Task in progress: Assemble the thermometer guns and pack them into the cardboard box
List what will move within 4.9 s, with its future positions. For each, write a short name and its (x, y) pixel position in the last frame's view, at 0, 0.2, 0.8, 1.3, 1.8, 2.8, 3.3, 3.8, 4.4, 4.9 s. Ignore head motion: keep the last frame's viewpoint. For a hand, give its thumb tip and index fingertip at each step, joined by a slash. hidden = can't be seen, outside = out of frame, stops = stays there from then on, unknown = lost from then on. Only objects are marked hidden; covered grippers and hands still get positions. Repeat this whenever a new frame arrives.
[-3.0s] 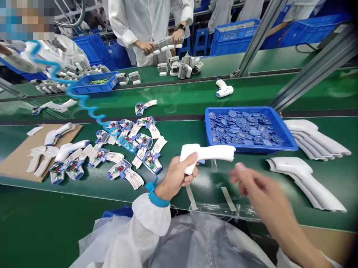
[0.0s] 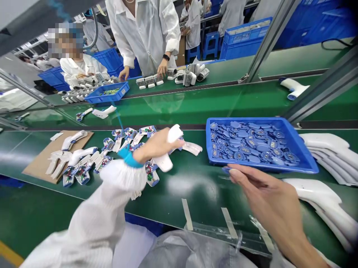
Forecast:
white thermometer gun: (169, 147) (191, 179) (214, 190) (205, 229) (192, 235) (154, 136) (184, 116) stops
thermometer body with circuit board: (104, 112) (104, 112) (104, 112) (104, 112) (104, 112) (104, 112) (104, 112) (130, 101) (228, 196) (236, 210)
thermometer body with circuit board: (187, 147) (180, 154) stops
white casing cover: (319, 192) (319, 192) (319, 192) (319, 192) (319, 192) (319, 192) (319, 192) (319, 192) (319, 192) (323, 200)
small blue battery cap: (227, 170) (211, 162) hidden hidden hidden hidden hidden hidden hidden hidden
left hand: (187, 141)/(178, 139) (206, 177)/(198, 170) (217, 198)/(213, 193) (200, 178)/(194, 196) (172, 184)/(180, 207) (161, 129)/(156, 135) (135, 111)/(131, 107) (142, 106)/(139, 103) (214, 203)/(204, 186) (233, 209)/(226, 200)
right hand: (231, 170)/(229, 168) (216, 165)/(214, 161) (224, 191)/(218, 181) (203, 221)/(203, 210) (198, 216)/(193, 221) unknown

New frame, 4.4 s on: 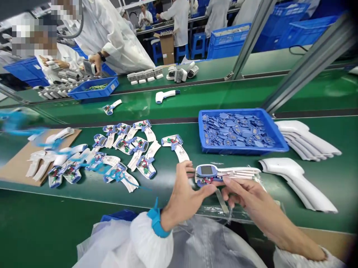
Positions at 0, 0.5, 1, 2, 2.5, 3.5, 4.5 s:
thermometer body with circuit board: (221, 175) (228, 185) (213, 181) (200, 189) (191, 180) (187, 161) (194, 161)
left hand: (210, 182)/(200, 170) (226, 184)/(219, 180) (220, 175)/(216, 180) (208, 192)/(208, 181) (208, 188)/(199, 177) (196, 152)/(194, 159) (201, 166)/(197, 166)
right hand: (223, 179)/(216, 191) (283, 172)/(293, 169) unknown

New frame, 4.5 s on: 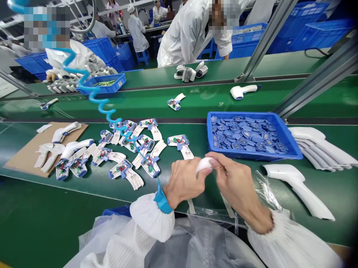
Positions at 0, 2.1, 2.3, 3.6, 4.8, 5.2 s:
thermometer body with circuit board: (205, 165) (170, 99) stops
thermometer body with circuit board: (176, 102) (182, 117) (210, 164) (201, 182) (208, 195) (207, 193)
white casing cover: (296, 181) (296, 181) (296, 181) (238, 187) (204, 191) hidden
left hand: (209, 170)/(205, 169) (182, 116)/(180, 122) (213, 169)/(207, 164) (211, 177)/(208, 178) (221, 206)/(206, 187) (216, 198)/(210, 186)
right hand: (214, 159)/(205, 157) (182, 142)/(187, 137) (215, 166)/(211, 165) (241, 198)/(239, 187) (214, 194)/(209, 184) (208, 162)/(218, 187)

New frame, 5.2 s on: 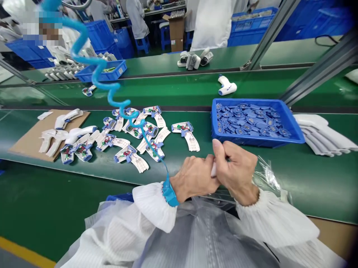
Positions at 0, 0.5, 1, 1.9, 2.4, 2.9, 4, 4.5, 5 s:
thermometer body with circuit board: (214, 169) (197, 161) (200, 146) (212, 139) (213, 142) (216, 155) (205, 163) (230, 66) (230, 66)
thermometer body with circuit board: (88, 90) (88, 90) (88, 90) (88, 90) (88, 90) (88, 90) (88, 90) (135, 90) (162, 91)
small blue battery cap: hidden hidden (221, 110) (218, 138) hidden hidden hidden hidden hidden
left hand: (221, 177)/(215, 168) (197, 173)/(191, 167) (197, 159)/(194, 155) (214, 149)/(211, 141) (211, 150)/(209, 144) (204, 149)/(199, 160) (192, 137)/(184, 151) unknown
right hand: (216, 142)/(225, 165) (227, 123)/(224, 136) (220, 110)/(218, 111) (223, 141)/(210, 141) (216, 143)/(207, 140) (216, 160)/(213, 159) (196, 163)/(195, 169) unknown

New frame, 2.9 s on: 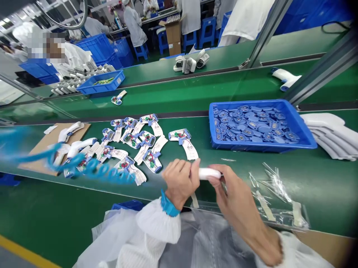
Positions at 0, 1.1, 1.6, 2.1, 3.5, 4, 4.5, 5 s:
thermometer body with circuit board: (206, 173) (193, 184) (212, 76) stops
thermometer body with circuit board: (118, 98) (118, 98) (135, 98) (148, 99) (249, 165) (228, 177) (208, 194) (199, 188)
white casing cover: (336, 127) hidden hidden hidden hidden (224, 175) hidden hidden
left hand: (200, 158)/(195, 170) (187, 145)/(180, 161) unknown
right hand: (213, 171)/(210, 168) (192, 175)/(192, 180) unknown

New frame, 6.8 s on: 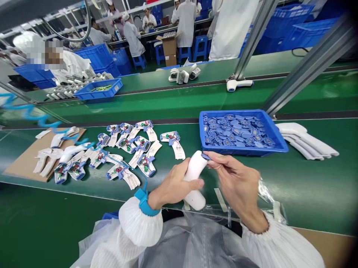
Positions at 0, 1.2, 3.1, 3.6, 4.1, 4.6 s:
thermometer body with circuit board: (238, 85) (238, 85) hidden (335, 81) outside outside
thermometer body with circuit board: (194, 179) (186, 180) (194, 92) stops
thermometer body with circuit board: (173, 141) (173, 141) hidden hidden (192, 156) (207, 176)
small blue battery cap: (205, 156) (202, 194) hidden hidden hidden hidden
left hand: (204, 181)/(199, 173) (172, 156)/(176, 171) unknown
right hand: (209, 160)/(208, 161) (183, 183)/(186, 193) (309, 82)/(315, 82) (334, 90)/(337, 100) (277, 163)/(275, 159) (219, 170)/(215, 176)

